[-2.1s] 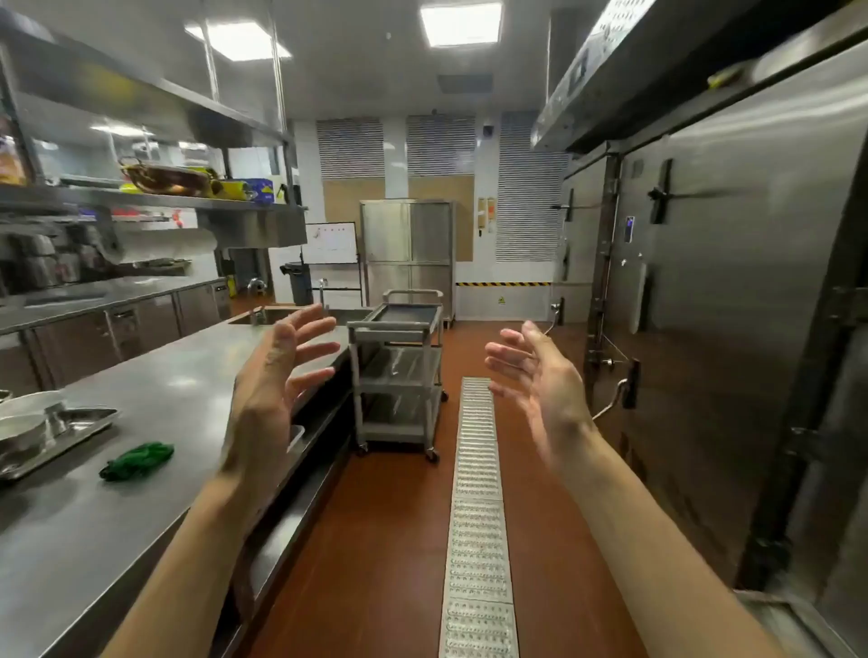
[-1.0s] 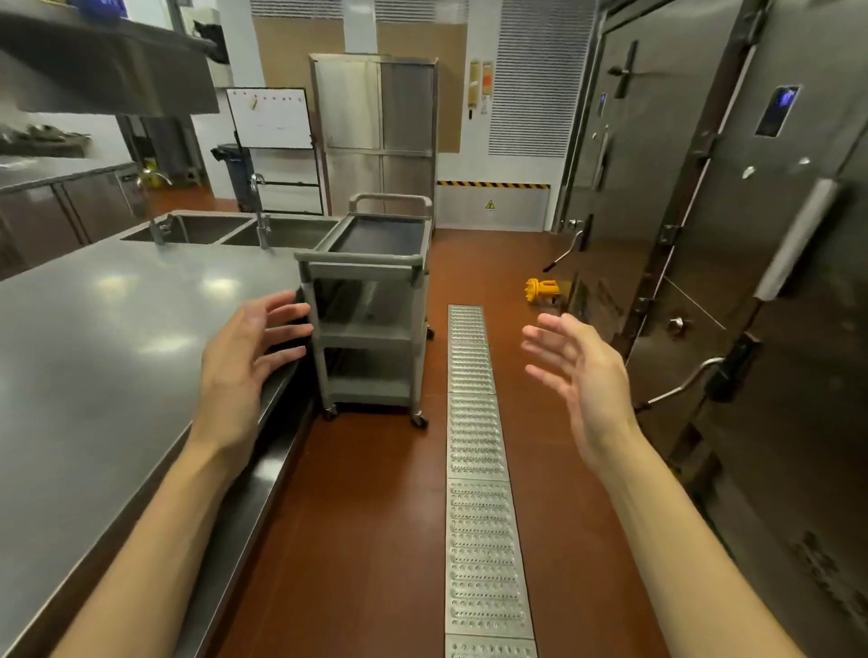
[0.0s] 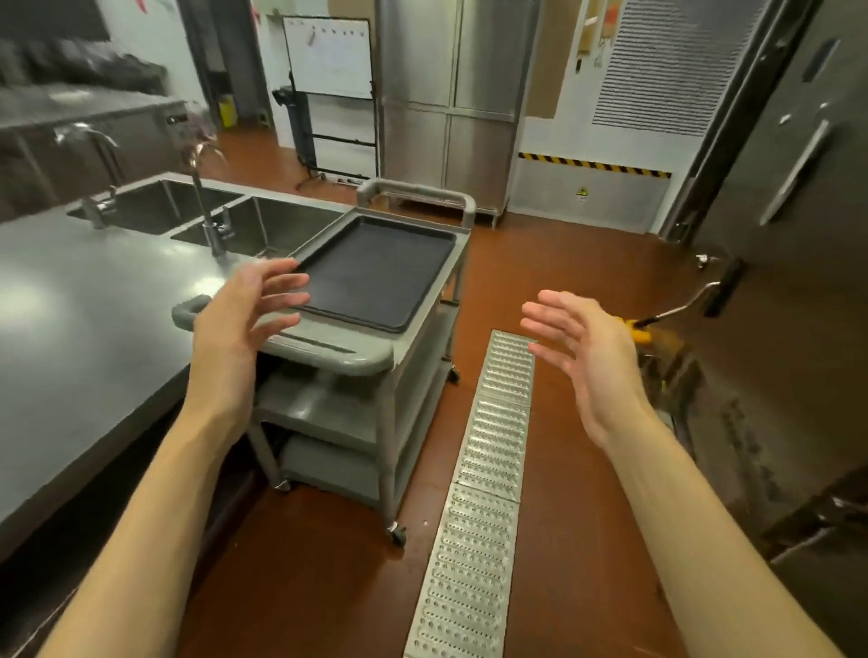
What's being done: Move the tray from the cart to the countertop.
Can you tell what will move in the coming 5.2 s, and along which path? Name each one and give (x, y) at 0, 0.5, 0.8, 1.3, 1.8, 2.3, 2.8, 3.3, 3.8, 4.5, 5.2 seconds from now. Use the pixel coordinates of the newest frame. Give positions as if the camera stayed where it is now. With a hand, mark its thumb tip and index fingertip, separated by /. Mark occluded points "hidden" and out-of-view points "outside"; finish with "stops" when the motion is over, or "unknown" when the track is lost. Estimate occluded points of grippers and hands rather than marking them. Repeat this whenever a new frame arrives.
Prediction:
black baking tray: (372, 270) (372, 270) (372, 270) (372, 270) (372, 270) (373, 275) (375, 269) (381, 257) (379, 261) (380, 216) (372, 242)
left hand: (251, 264)/(297, 259) (420, 151)/(428, 159) (442, 148)/(441, 154) (424, 160)/(410, 168) (407, 207)/(400, 213) (435, 282)/(419, 292) (431, 287)/(425, 290) (415, 287)/(415, 276) (407, 275)/(400, 269) (415, 248)/(412, 230) (468, 271)/(450, 275)
right hand: (558, 294)/(536, 295) (553, 169)/(537, 173) (528, 152)/(513, 157) (456, 148)/(448, 152) (427, 189)/(420, 200) (443, 267)/(436, 266) (440, 259)/(437, 262) (441, 242)/(443, 238) (442, 253)/(422, 250) (435, 214)/(424, 204) (414, 233)/(417, 220)

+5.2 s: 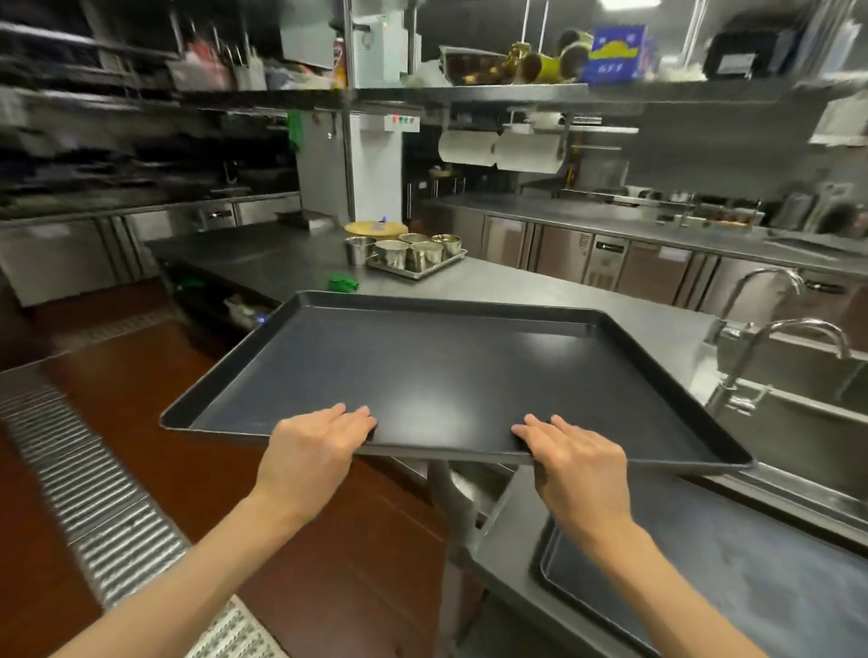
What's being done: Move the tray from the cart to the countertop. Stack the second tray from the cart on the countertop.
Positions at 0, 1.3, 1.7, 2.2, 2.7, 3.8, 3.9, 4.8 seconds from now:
black baking tray: (450, 376) (435, 291) (449, 301) (452, 321) (449, 328) stops
left hand: (350, 433)/(364, 426) (372, 268)/(375, 274) (400, 277)/(404, 283) (399, 303)/(409, 299) (404, 306)/(406, 310) (425, 276)/(430, 280) (429, 258)/(435, 260) (378, 362)/(390, 369)
right hand: (546, 459)/(528, 434) (437, 304)/(431, 294) (456, 312)/(450, 302) (452, 330)/(454, 319) (453, 346)/(455, 336) (459, 292)/(455, 296) (463, 275)/(458, 276) (304, 455)/(329, 444)

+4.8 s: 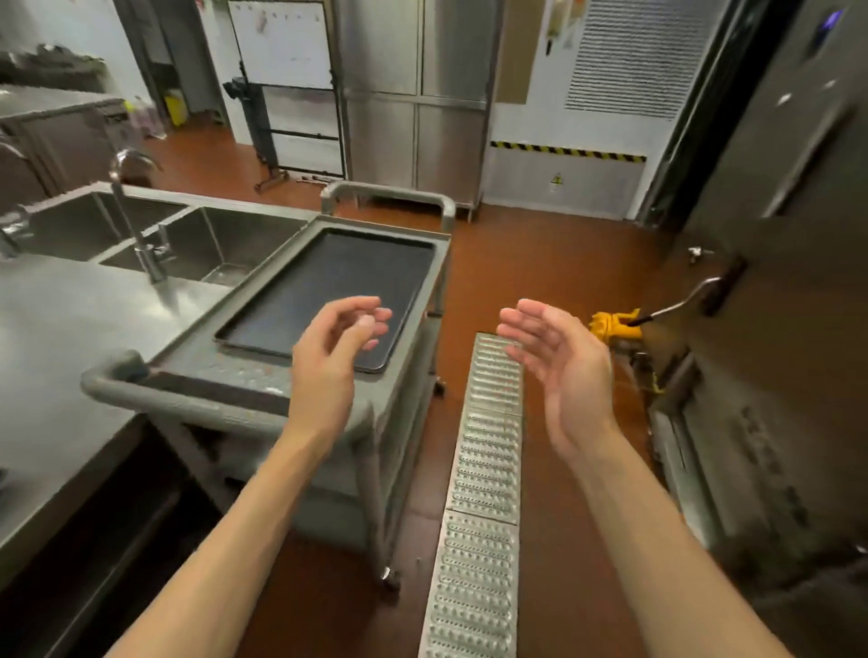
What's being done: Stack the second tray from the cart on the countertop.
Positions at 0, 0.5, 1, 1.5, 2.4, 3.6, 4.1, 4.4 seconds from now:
black baking tray: (339, 292) (339, 292) (339, 292) (339, 292) (346, 295) (346, 289) (342, 264) (333, 254)
left hand: (369, 323)/(382, 307) (534, 250)/(536, 243) (470, 196)/(471, 192) (414, 205)/(405, 205) (414, 316)/(399, 320) (390, 324)/(375, 299) (391, 285)/(387, 268) (417, 265)/(410, 252)
right hand: (541, 314)/(515, 311) (642, 238)/(619, 235) (542, 177)/(526, 180) (440, 175)/(429, 182) (422, 293)/(411, 289) (423, 270)/(400, 268) (412, 239)/(396, 233) (402, 224)/(395, 217)

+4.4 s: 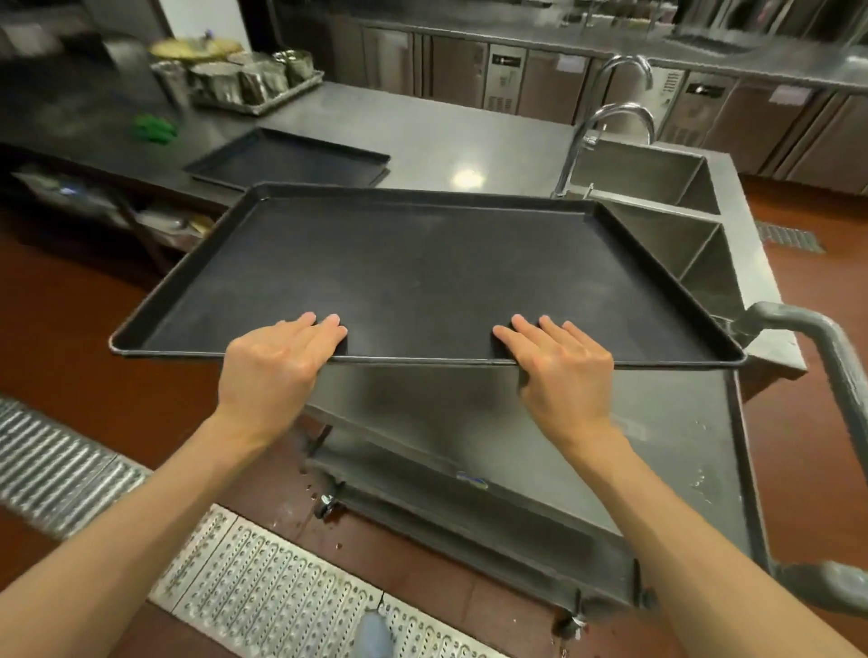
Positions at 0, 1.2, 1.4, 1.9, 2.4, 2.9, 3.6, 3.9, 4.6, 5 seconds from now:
black baking tray: (427, 275) (85, 190) (137, 167) (235, 149) (289, 143) (301, 156) (289, 160) (292, 165) (300, 184) (302, 184)
left hand: (317, 343)/(329, 324) outside outside (116, 113)/(131, 119) (205, 104)/(214, 111) (229, 116)/(238, 127) (214, 126)/(222, 133) (219, 137)/(228, 142) (237, 183)/(243, 177) (240, 185)/(244, 181)
right hand: (536, 367)/(507, 332) (112, 203)/(88, 182) (164, 188)/(136, 162) (222, 161)/(211, 139) (284, 146)/(278, 131) (293, 169)/(292, 147) (281, 176)/(281, 154) (287, 179)/(286, 159) (280, 191)/(297, 196) (278, 195)/(299, 196)

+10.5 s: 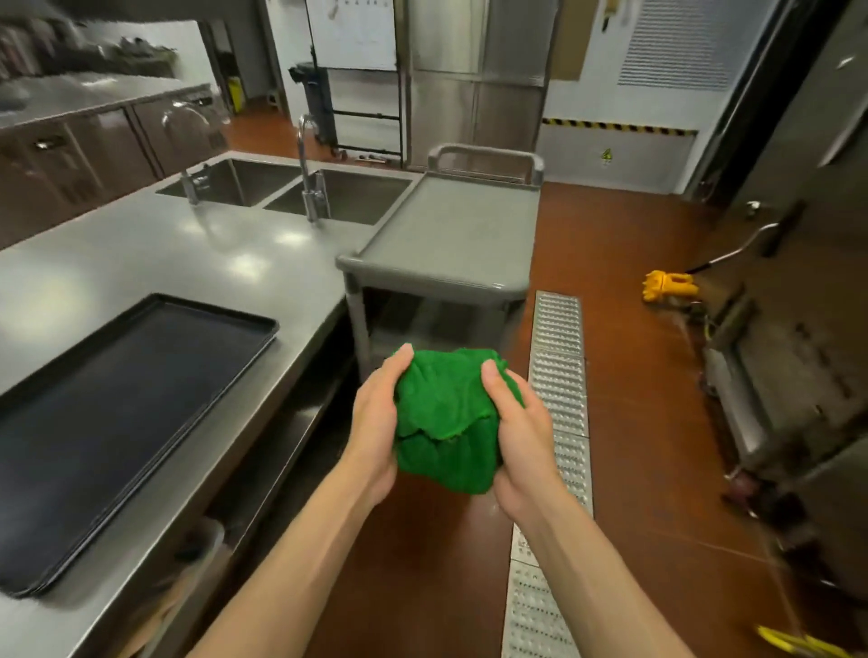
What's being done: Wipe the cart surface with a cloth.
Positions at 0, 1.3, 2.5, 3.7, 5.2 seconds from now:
green cloth: (449, 417) (556, 243) (481, 286) (461, 289) (366, 268)
left hand: (418, 349)/(435, 367) (566, 203)/(552, 211) (496, 273)/(489, 272) (466, 270)/(455, 278) (374, 251)/(359, 250)
right hand: (479, 371)/(469, 368) (570, 201)/(563, 213) (516, 279)/(487, 269) (485, 278)/(463, 277) (371, 256)/(356, 255)

